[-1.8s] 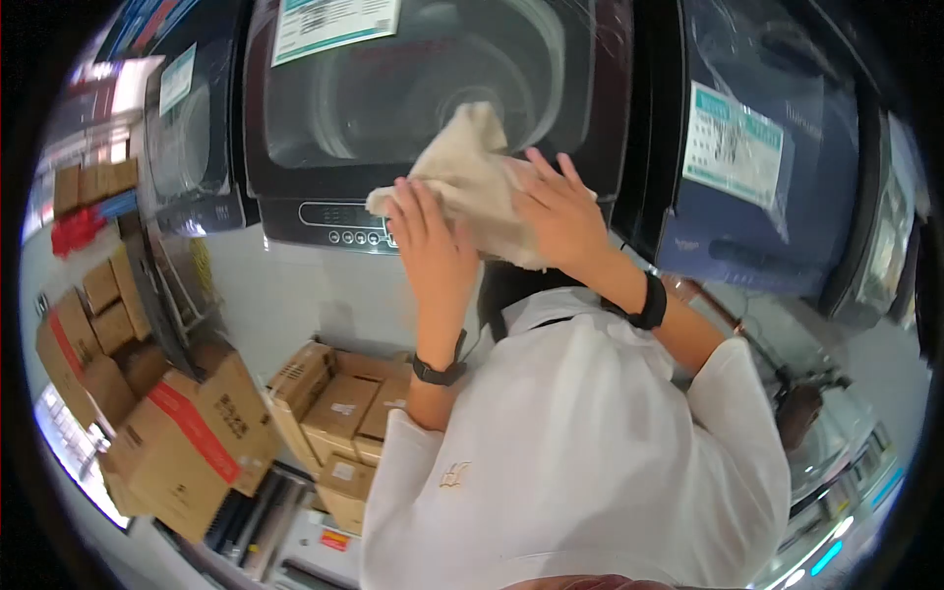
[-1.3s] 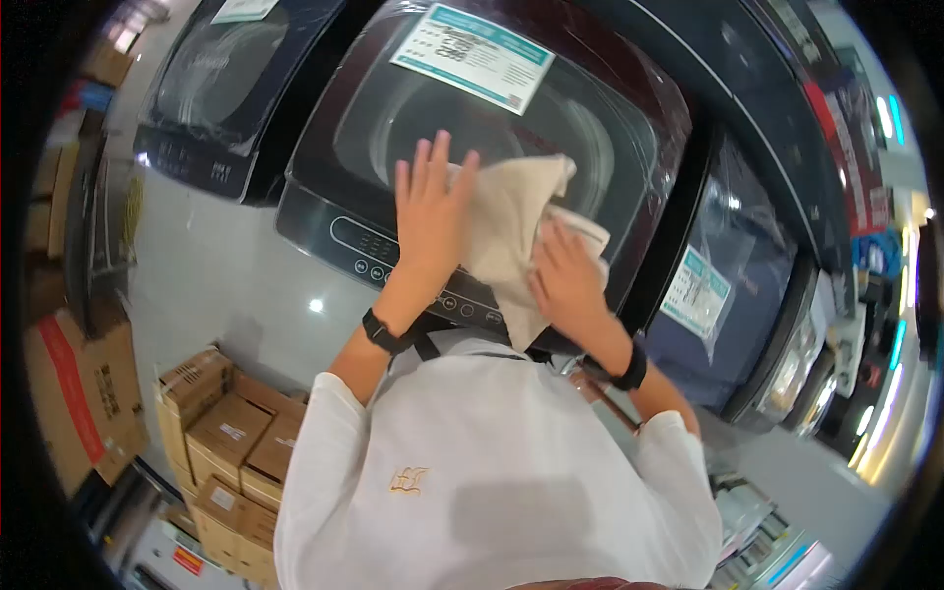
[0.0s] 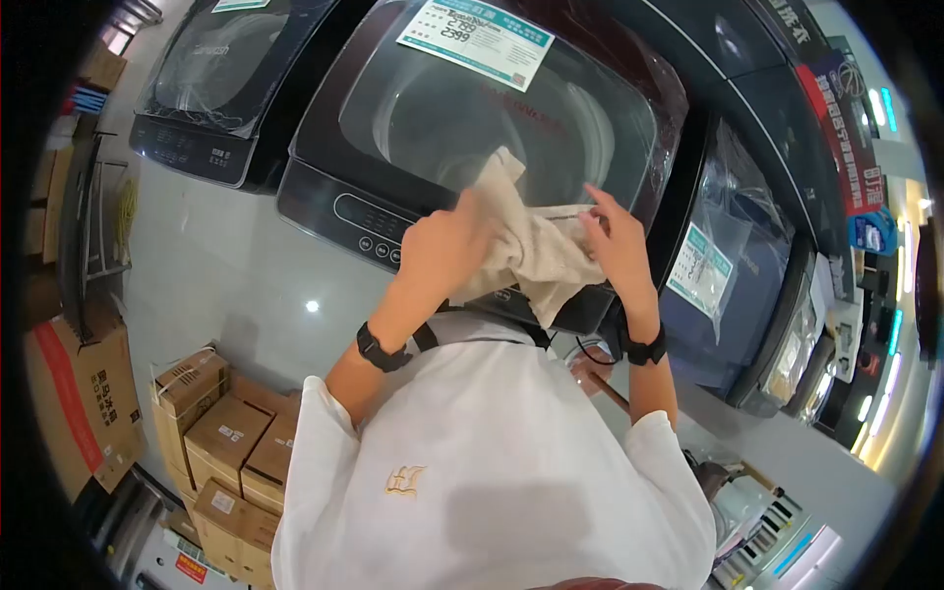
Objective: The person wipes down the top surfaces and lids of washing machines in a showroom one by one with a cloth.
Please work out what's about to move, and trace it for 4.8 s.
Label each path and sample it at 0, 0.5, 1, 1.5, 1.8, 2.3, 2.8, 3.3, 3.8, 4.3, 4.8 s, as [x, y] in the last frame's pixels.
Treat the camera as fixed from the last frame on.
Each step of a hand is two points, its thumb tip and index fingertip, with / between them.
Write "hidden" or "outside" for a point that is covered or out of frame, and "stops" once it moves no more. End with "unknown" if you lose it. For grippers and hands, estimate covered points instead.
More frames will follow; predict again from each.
beige cloth: [524, 243] [541, 202] [515, 159] [497, 161] [492, 170] [510, 186] [508, 230] [560, 345] [577, 460] [598, 533] [602, 567]
left hand: [494, 230]/[476, 200] [484, 135]/[482, 114] [490, 201]/[483, 150] [478, 202]/[463, 155] [473, 206]/[461, 162] [476, 186]/[465, 144] [496, 276]/[501, 240] [531, 390]/[549, 371] [549, 472]/[566, 464] [579, 532]/[587, 531] [594, 563]/[595, 566]
right hand: [579, 222]/[583, 194] [638, 184]/[645, 183] [566, 194]/[582, 159] [576, 130]/[592, 129] [561, 163]/[570, 166] [580, 146]/[587, 144] [523, 274]/[528, 265] [555, 377]/[555, 368] [573, 470]/[575, 468] [593, 543]/[592, 540] [595, 576]/[593, 576]

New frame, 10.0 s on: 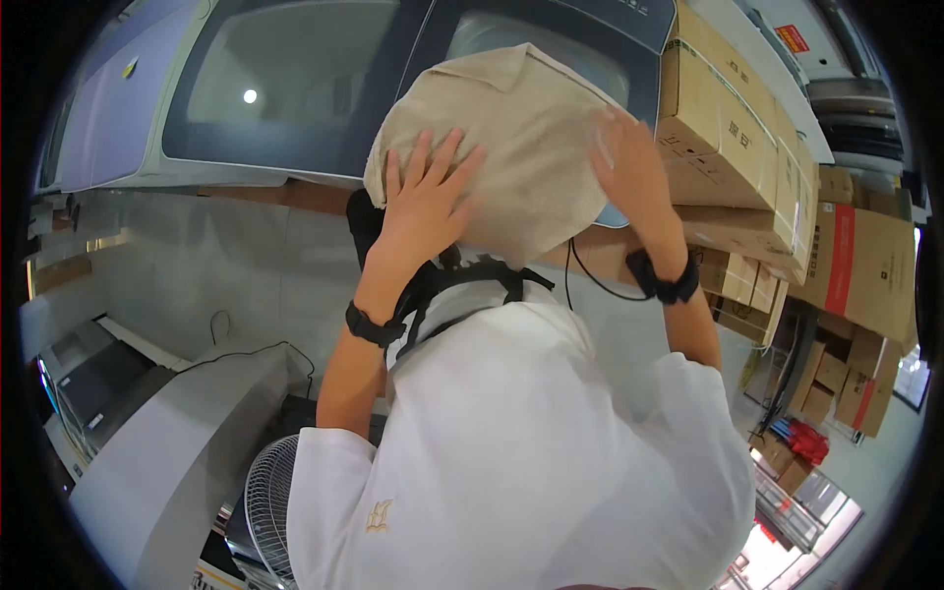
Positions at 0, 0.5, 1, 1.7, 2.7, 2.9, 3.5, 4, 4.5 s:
beige cloth: [504, 147] [508, 142] [509, 129] [512, 117] [481, 78] [470, 113] [446, 107] [426, 94] [413, 120]
left hand: [473, 201]/[482, 150] [492, 116]/[500, 76] [478, 202]/[466, 147] [498, 175]/[486, 120] [466, 111]/[462, 64] [445, 153]/[446, 104] [419, 158]/[433, 116] [399, 128]/[398, 94] [360, 140]/[349, 103]
right hand: [589, 150]/[592, 116] [544, 186]/[551, 138] [562, 163]/[571, 115] [560, 121]/[554, 75] [488, 52]/[490, 10] [505, 97]/[484, 57] [480, 132]/[456, 82] [445, 102]/[427, 44] [451, 92]/[441, 35]

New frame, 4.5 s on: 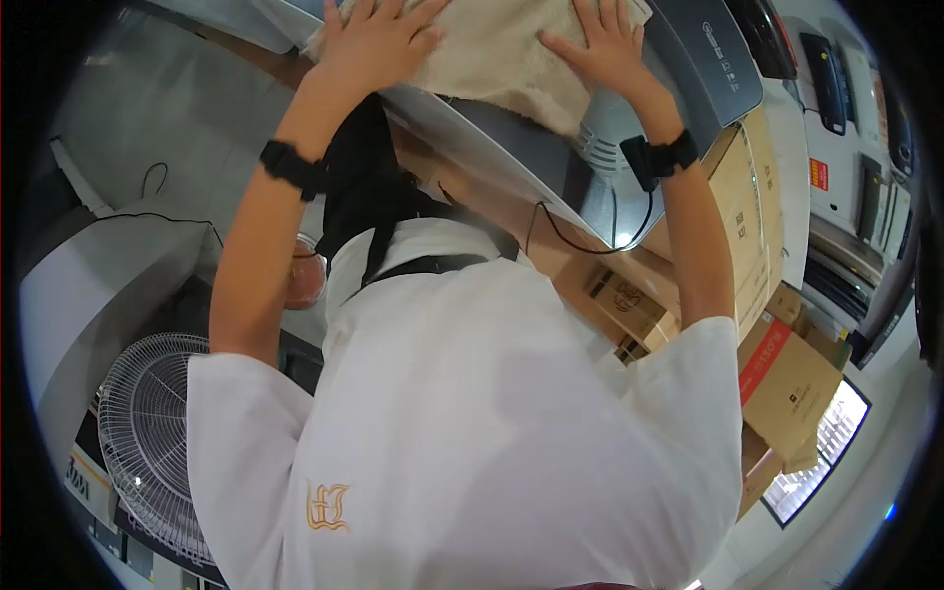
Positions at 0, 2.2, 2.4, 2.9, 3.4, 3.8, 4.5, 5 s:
beige cloth: [490, 47] outside outside hidden hidden hidden hidden hidden
left hand: [429, 34]/outside outside outside unknown
right hand: [539, 45]/outside outside outside unknown

